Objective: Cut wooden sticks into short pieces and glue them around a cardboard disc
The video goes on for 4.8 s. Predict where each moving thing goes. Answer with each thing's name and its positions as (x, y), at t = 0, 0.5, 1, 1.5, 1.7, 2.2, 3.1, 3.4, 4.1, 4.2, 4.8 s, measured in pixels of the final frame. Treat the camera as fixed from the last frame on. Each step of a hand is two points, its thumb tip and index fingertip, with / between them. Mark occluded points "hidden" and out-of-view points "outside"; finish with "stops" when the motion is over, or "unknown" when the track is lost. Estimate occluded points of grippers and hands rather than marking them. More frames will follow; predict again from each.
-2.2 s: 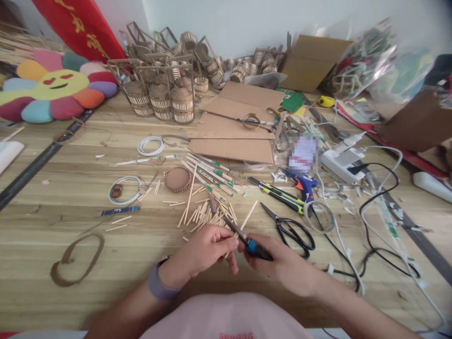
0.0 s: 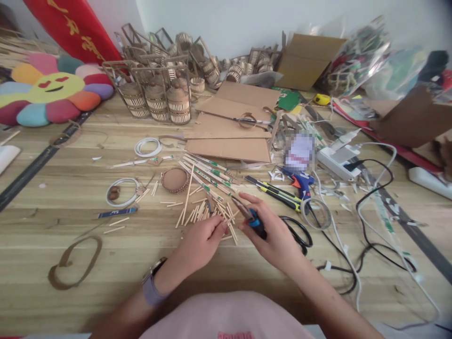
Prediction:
blue and black pliers: (253, 218) (237, 214) (238, 212) (248, 213) (236, 220) (237, 214) (235, 223) (259, 235) (248, 239) stops
wooden stick: hidden hidden hidden (232, 220) (225, 227) (222, 223) (224, 217) (224, 215) (234, 226) stops
short wooden stick piece: hidden hidden hidden hidden hidden hidden hidden (221, 225) (227, 233) stops
left hand: (225, 221)/(223, 235) (215, 226)/(218, 231) (222, 225)/(221, 236) (225, 212)/(225, 227) (231, 214)/(227, 232) (230, 215)/(227, 229) (230, 218)/(227, 233) (229, 218)/(226, 233) (240, 229)/(239, 245) stops
right hand: (246, 223)/(244, 218) (234, 218)/(232, 212) (233, 219)/(233, 216) (237, 220)/(235, 222) (229, 225)/(227, 221) (224, 226)/(228, 203) (221, 238)/(229, 208) (254, 244)/(246, 235) (244, 248)/(236, 245) (243, 249)/(237, 247) (238, 252)/(235, 251)

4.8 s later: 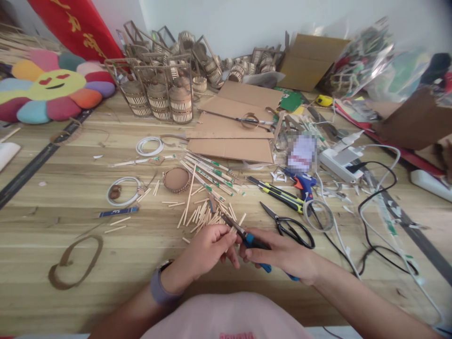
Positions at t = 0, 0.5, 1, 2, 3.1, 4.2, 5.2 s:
blue and black pliers: (249, 240) (248, 242) (248, 241) (249, 244) (240, 221) (256, 209) (242, 216)
left hand: (243, 233)/(239, 249) (242, 232)/(240, 250) (239, 233)/(238, 248) (240, 230)/(237, 248) (224, 229)/(224, 235) (230, 221)/(227, 238) (235, 219)/(233, 234)
right hand: (241, 253)/(237, 252) (242, 258)/(244, 253) (244, 256)/(243, 254) (243, 259)/(244, 254) (238, 224)/(233, 219) (242, 217)/(245, 215) (233, 224)/(234, 220)

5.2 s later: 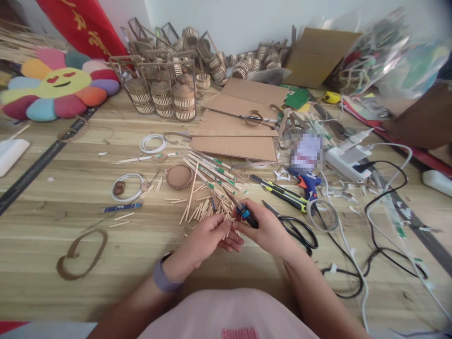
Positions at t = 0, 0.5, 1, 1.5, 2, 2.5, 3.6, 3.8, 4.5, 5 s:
blue and black pliers: (244, 214) (248, 210) (247, 213) (249, 213) (254, 211) (243, 219) (246, 216) (244, 218) (245, 216) (234, 225)
long wooden stick: (192, 191) (192, 191) (196, 193) (241, 212) (243, 205) (225, 194) (211, 182) (209, 183) (208, 189) (212, 183)
left hand: (237, 217)/(234, 231) (221, 211)/(226, 203) (189, 203)/(185, 206) (235, 224)/(230, 240) (243, 220)/(242, 239) (234, 211)/(237, 222) (230, 210)/(231, 207) (230, 209)/(231, 210) (229, 210)/(227, 213) (229, 213)/(230, 218)
right hand: (235, 222)/(235, 217) (238, 215)/(239, 214) (238, 217)/(238, 216) (238, 221)/(236, 214) (239, 216)/(240, 209) (224, 229)/(233, 213) (229, 218)/(234, 219) (228, 220)/(232, 218) (227, 222)/(234, 215) (224, 230)/(224, 233)

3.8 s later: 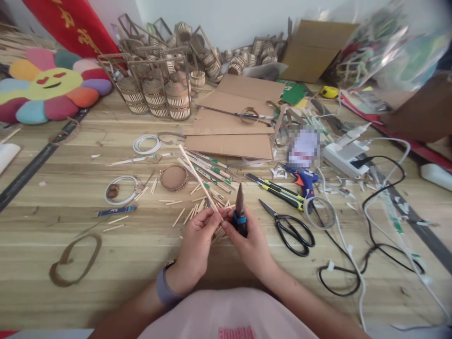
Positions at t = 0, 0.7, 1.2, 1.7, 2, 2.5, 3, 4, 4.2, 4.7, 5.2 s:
blue and black pliers: (239, 218) (240, 216) (229, 226) (231, 226) (252, 238) (246, 242) (244, 241) (244, 242) (243, 242) (245, 243) (256, 229)
long wooden stick: (201, 185) (201, 191) (203, 185) (204, 180) (226, 192) (233, 213) (233, 216) (235, 215) (233, 216) (235, 219) (227, 185)
short wooden stick piece: (216, 214) (216, 217) (217, 220) (218, 224) (219, 226) (223, 239) (223, 241) (224, 238) (222, 238) (225, 239) hidden
left hand: (224, 211)/(226, 211) (223, 211)/(222, 214) (223, 215)/(225, 219) (223, 212)/(224, 218) (228, 222)/(228, 234) (234, 240)/(233, 250) (237, 243)/(236, 254) (231, 241)/(230, 248) (233, 237)/(229, 248) (232, 238)/(229, 252) (214, 214)/(218, 225)
right hand: (223, 221)/(228, 218) (222, 223)/(229, 215) (217, 232)/(219, 234) (228, 245)/(224, 238) (252, 256)/(246, 250) (251, 265)/(241, 257) (250, 265)/(239, 256) (249, 262)/(242, 256) (247, 261)/(233, 249) (248, 264)/(242, 259) (246, 238)/(247, 240)

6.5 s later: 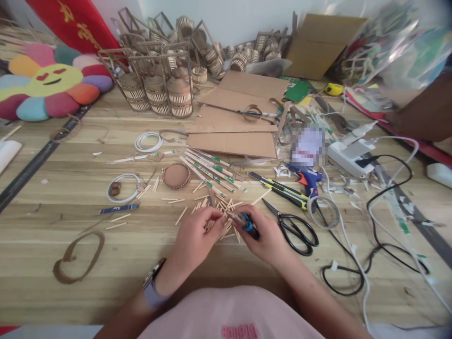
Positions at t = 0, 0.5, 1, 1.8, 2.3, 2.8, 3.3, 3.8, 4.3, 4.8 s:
blue and black pliers: (246, 224) (241, 223) (238, 224) (251, 240) (247, 239) stops
long wooden stick: (251, 206) (233, 203) (221, 199) (232, 218) (235, 223) (238, 222) stops
left hand: (223, 219)/(224, 221) (230, 222)/(231, 229) (233, 216)/(232, 225) (234, 233)/(238, 241) (238, 239)/(241, 251) (237, 239)/(237, 260) (236, 237)/(234, 255) (239, 232)/(237, 247) (235, 231)/(228, 252) (233, 233)/(226, 255)
right hand: (239, 227)/(231, 219) (232, 229)/(230, 220) (223, 230)/(229, 216) (248, 255)/(248, 257) (245, 258)/(245, 255) (251, 262)/(249, 257) (250, 259)/(243, 252) (250, 262)/(246, 255) (249, 260)/(241, 250) (250, 261)/(244, 255)

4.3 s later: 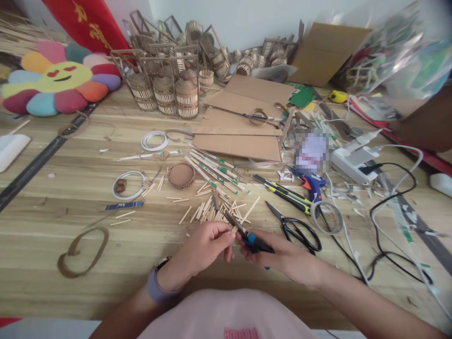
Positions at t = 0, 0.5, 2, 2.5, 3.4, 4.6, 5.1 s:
blue and black pliers: (250, 240) (249, 242) (257, 207) (243, 226) (241, 223) (252, 242) (253, 244)
long wooden stick: (244, 221) (244, 223) (238, 208) (232, 233) (232, 220) (238, 230) (239, 230)
right hand: (253, 261)/(245, 252) (254, 262)/(248, 257) (247, 211)/(249, 210) (240, 231)/(233, 221) (225, 234)/(234, 216) (249, 254)/(244, 258) (245, 258)/(249, 256)

